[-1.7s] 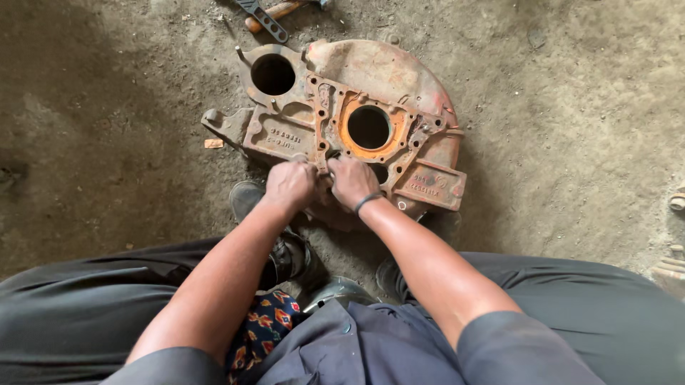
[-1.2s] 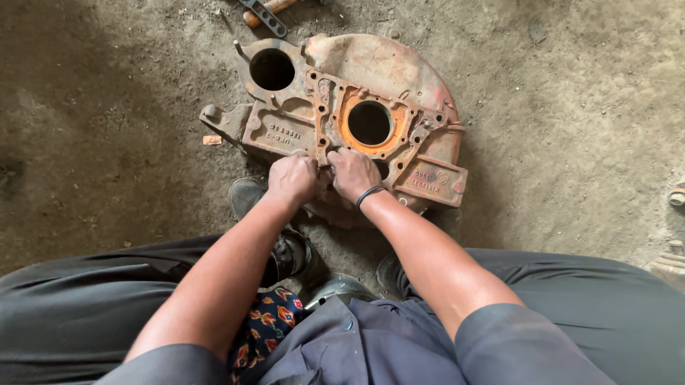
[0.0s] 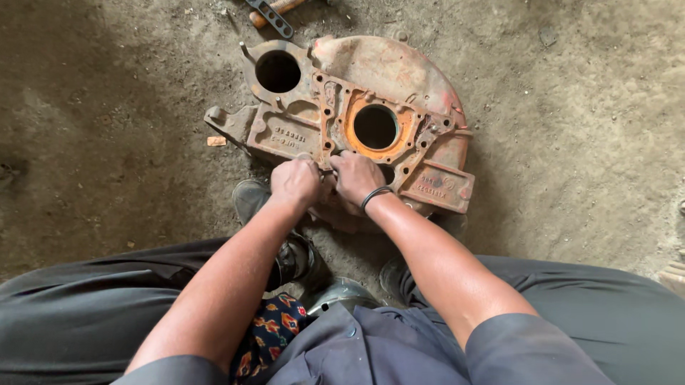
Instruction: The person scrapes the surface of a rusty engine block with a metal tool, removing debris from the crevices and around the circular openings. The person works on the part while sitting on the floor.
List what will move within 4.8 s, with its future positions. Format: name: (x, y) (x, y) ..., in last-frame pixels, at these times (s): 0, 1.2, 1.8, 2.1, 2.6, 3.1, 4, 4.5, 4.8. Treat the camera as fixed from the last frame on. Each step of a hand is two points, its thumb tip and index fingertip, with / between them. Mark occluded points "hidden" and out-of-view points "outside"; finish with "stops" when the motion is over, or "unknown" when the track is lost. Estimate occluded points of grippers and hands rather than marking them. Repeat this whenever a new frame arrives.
metal scraper blade: (327, 172) (331, 175) (331, 180) (329, 182) (324, 186) (325, 195) (332, 190) stops
left hand: (323, 181)/(307, 179) (326, 182)/(316, 184) (318, 187)/(313, 187) (326, 188)/(315, 184) (315, 190)/(313, 188) (312, 198)/(309, 201) (321, 190)/(318, 194) stops
right hand: (335, 174)/(338, 169) (350, 172)/(346, 174) (349, 179)/(341, 180) (344, 179)/(340, 177) (336, 185)/(338, 183) (344, 194)/(339, 191) (345, 188)/(343, 185) stops

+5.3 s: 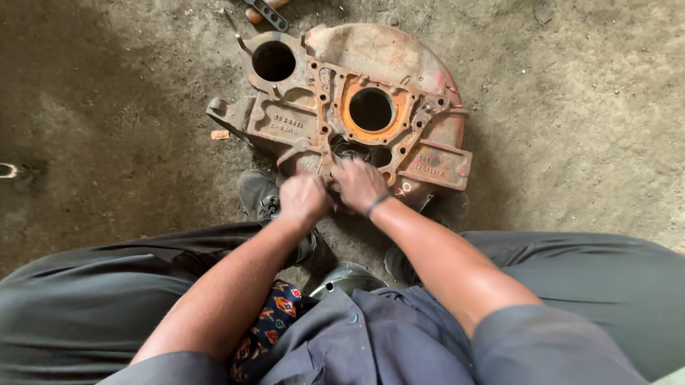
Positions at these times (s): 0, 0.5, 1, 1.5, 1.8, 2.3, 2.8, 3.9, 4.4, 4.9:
left hand: (322, 193)/(317, 196) (326, 194)/(323, 196) (330, 185)/(317, 184) (325, 180)/(320, 186) (330, 190)/(324, 193) (328, 192)/(324, 198) (334, 182)/(326, 186) (325, 183)/(321, 188) (328, 200)/(323, 202) (324, 192)/(317, 196)
right hand: (345, 173)/(338, 176) (350, 184)/(342, 180) (339, 181)/(341, 173) (349, 170)/(345, 171) (342, 189)/(351, 180) (352, 186)/(347, 184) (349, 171)/(346, 171) (349, 173)/(346, 172) (353, 187)/(349, 189) (344, 179)/(340, 178)

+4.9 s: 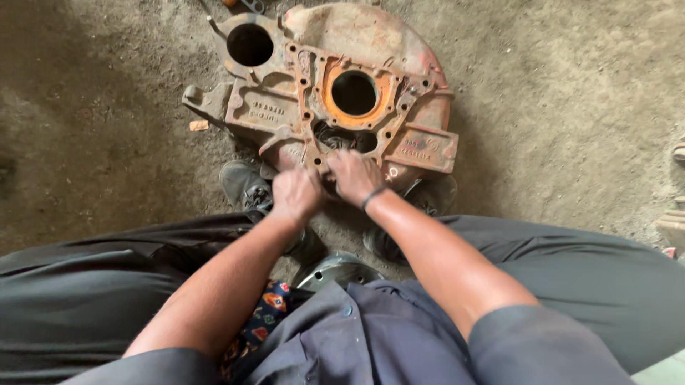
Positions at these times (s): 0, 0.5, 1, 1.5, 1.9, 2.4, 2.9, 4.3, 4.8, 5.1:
metal scraper blade: (325, 176) (323, 165) (328, 162) (335, 176) (340, 175) (333, 167) (334, 169) stops
right hand: (338, 167)/(334, 167) (331, 163)/(333, 157) (342, 162)/(338, 157) (350, 171)/(347, 171) (352, 174)/(349, 171) (346, 162)/(342, 160) (347, 164)/(343, 160) (339, 173)/(338, 168) (347, 171)/(337, 166) (339, 176)/(340, 167)

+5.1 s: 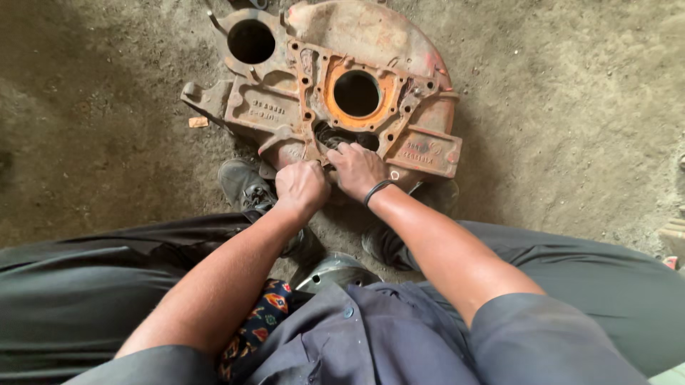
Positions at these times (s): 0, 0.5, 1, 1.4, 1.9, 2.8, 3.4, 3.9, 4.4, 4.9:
metal scraper blade: (327, 167) (335, 175) (330, 164) (325, 159) (329, 161) (342, 175) (338, 162) (347, 177) (347, 169) (349, 169)
left hand: (321, 175)/(317, 182) (323, 184)/(319, 187) (323, 173)/(318, 179) (321, 169)/(315, 176) (323, 168)/(321, 178) (331, 181)/(327, 187) (335, 174)/(331, 177) (337, 180)/(331, 187) (338, 172)/(332, 181) (337, 173)/(332, 181)
right hand: (337, 171)/(337, 163) (345, 171)/(340, 168) (342, 162)/(342, 161) (336, 160)/(334, 154) (335, 165)/(334, 154) (351, 174)/(345, 166) (349, 162)/(347, 157) (360, 176)/(352, 168) (358, 167)/(356, 165) (365, 167)/(360, 163)

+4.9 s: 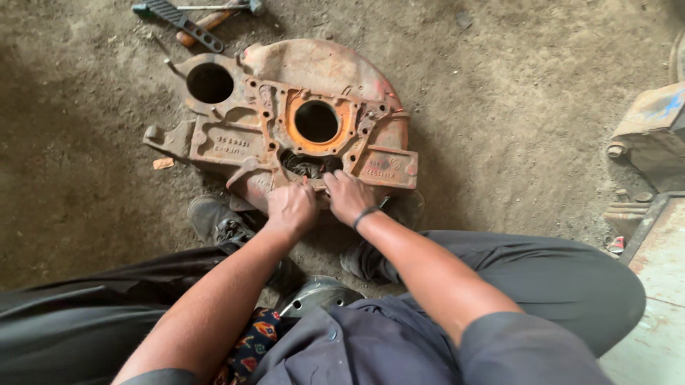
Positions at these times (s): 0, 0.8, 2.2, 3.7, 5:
metal scraper blade: (321, 191) (325, 193) (321, 192) (331, 178) (339, 178)
left hand: (311, 197)/(306, 205) (312, 195)/(308, 202) (307, 195)/(303, 202) (316, 187)/(312, 193) (330, 181)/(322, 183)
right hand: (336, 189)/(332, 185) (338, 189)/(338, 183) (337, 195)/(333, 185) (346, 178)/(345, 166) (355, 178)/(352, 174)

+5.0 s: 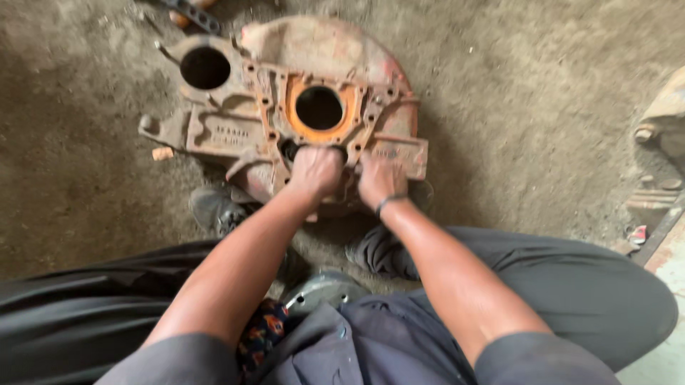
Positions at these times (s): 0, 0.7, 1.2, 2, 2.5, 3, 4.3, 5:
right hand: (367, 167)/(364, 163) (364, 166)/(363, 167) (364, 171)/(359, 163) (364, 176)/(363, 171) (364, 175)/(361, 170) (365, 181)/(356, 157) (367, 178)/(364, 177) (364, 183)/(361, 180)

